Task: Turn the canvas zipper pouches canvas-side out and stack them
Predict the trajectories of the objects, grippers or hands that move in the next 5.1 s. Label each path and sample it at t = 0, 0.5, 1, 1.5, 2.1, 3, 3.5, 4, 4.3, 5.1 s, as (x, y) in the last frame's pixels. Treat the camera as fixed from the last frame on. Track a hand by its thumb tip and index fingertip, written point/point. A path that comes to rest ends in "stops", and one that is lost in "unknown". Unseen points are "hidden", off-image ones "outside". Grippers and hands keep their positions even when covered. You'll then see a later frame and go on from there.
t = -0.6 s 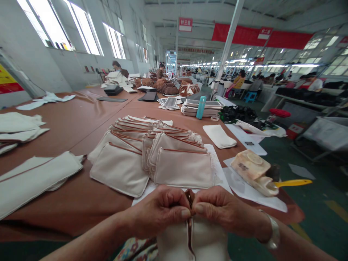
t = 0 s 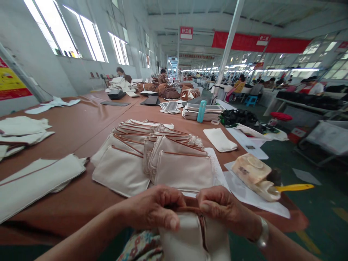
cream canvas pouch with brown lining: (194, 234) (170, 244) (176, 253) (176, 246) (186, 229) (190, 229) (191, 229) (190, 232) stops
left hand: (182, 225)/(176, 224) (173, 225)/(160, 221) (174, 250)/(174, 228) (184, 259)/(183, 224) (193, 207)/(186, 214) (193, 206)/(189, 207) (194, 203)/(189, 206) (193, 205)/(190, 206) (192, 207)/(189, 211) (195, 211)/(188, 214)
right hand: (204, 208)/(212, 219) (201, 219)/(212, 215) (182, 239)/(192, 222) (192, 219)/(195, 217) (195, 199)/(198, 210) (193, 202)/(198, 209) (193, 203)/(198, 209) (195, 204)/(197, 207) (195, 203)/(197, 209) (193, 209)/(195, 209)

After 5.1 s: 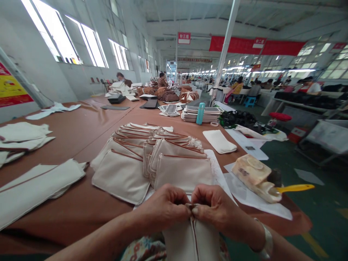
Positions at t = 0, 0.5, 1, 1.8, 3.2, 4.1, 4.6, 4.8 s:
cream canvas pouch with brown lining: (191, 237) (192, 242) (200, 243) (194, 240) (222, 134) (223, 142) stops
cream canvas pouch with brown lining: (184, 173) (184, 173) (184, 173) (184, 173) (184, 174) (189, 187) (162, 225) (174, 231)
cream canvas pouch with brown lining: hidden hidden hidden hidden hidden (170, 153) (178, 168) (179, 164)
left hand: (194, 214)/(187, 218) (193, 210)/(188, 217) (201, 217)/(191, 230) (192, 197)/(187, 226) (196, 160)/(197, 155) (198, 190)/(193, 196) (170, 221)/(178, 217) (199, 232)/(194, 226)
right hand: (192, 211)/(194, 212) (202, 218)/(197, 225) (209, 204)/(205, 218) (204, 218)/(207, 227) (225, 141)/(230, 138) (193, 163)/(195, 162) (193, 164)/(187, 158) (195, 204)/(183, 193)

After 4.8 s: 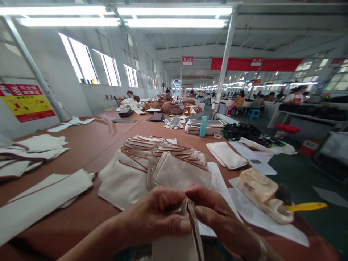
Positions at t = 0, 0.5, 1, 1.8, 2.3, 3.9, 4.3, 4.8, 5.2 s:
cream canvas pouch with brown lining: (177, 238) (191, 239) (189, 239) (189, 239) (187, 234) (190, 240) (198, 243) (200, 242) (203, 236)
left hand: (196, 227)/(193, 227) (194, 215)/(189, 218) (192, 222)/(190, 227) (197, 226)/(195, 233) (194, 227)/(189, 224) (198, 210)/(191, 226) (203, 226)/(194, 234) (196, 215)/(194, 229) (192, 219)/(188, 228)
right hand: (195, 208)/(184, 199) (199, 209)/(200, 219) (198, 208)/(198, 221) (205, 220)/(198, 228) (200, 206)/(196, 211) unknown

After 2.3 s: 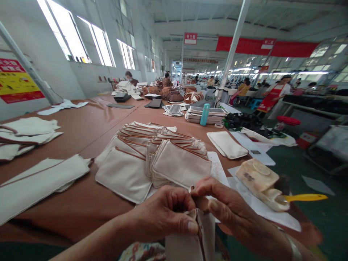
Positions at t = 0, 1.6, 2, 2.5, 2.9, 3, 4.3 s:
cream canvas pouch with brown lining: (190, 237) (193, 242) (204, 247) (206, 247) (210, 241) (199, 246) (174, 243)
left hand: (200, 231)/(192, 223) (203, 208)/(193, 223) (210, 228)/(198, 234) (204, 219)/(198, 229) (198, 220)/(191, 227) (203, 220)/(196, 226) (188, 234)/(189, 221)

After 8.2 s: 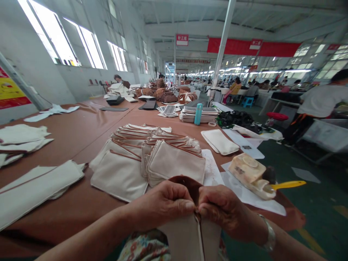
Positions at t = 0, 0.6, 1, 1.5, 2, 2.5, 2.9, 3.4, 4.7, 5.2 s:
cream canvas pouch with brown lining: (193, 232) (182, 168) (218, 138) (221, 142) stops
cream canvas pouch with brown lining: (177, 162) (176, 163) (176, 163) (178, 166) (179, 173) (178, 190) (176, 217) (188, 226) (186, 225) (185, 228)
right hand: (198, 209)/(206, 219) (199, 148)/(194, 152) (224, 141)/(228, 136) (209, 151)/(204, 152) (192, 157)/(194, 157) (187, 154)/(188, 150) (191, 209)/(185, 200) (194, 201)/(196, 210) (187, 202)/(193, 207) (194, 213)/(189, 220)

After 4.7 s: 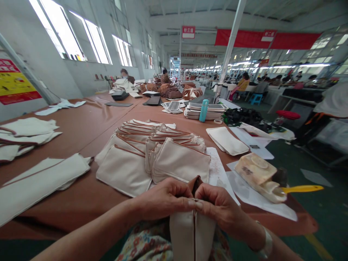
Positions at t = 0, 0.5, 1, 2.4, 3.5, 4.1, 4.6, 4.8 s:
cream canvas pouch with brown lining: (192, 229) (191, 232) (195, 236) (200, 241) (171, 238) (185, 234) (196, 235) (198, 237)
left hand: (200, 207)/(189, 211) (193, 217)/(193, 222) (203, 216)/(193, 224) (204, 215)/(186, 223) (184, 233)/(186, 220) (210, 228)/(193, 218) (210, 215)/(199, 221) (211, 213)/(199, 224)
right hand: (195, 205)/(200, 209) (202, 216)/(196, 224) (217, 222)/(207, 210) (204, 222)/(213, 227) (206, 212)/(195, 198) (204, 207)/(202, 215) (207, 201)/(206, 212) (204, 219)/(209, 215)

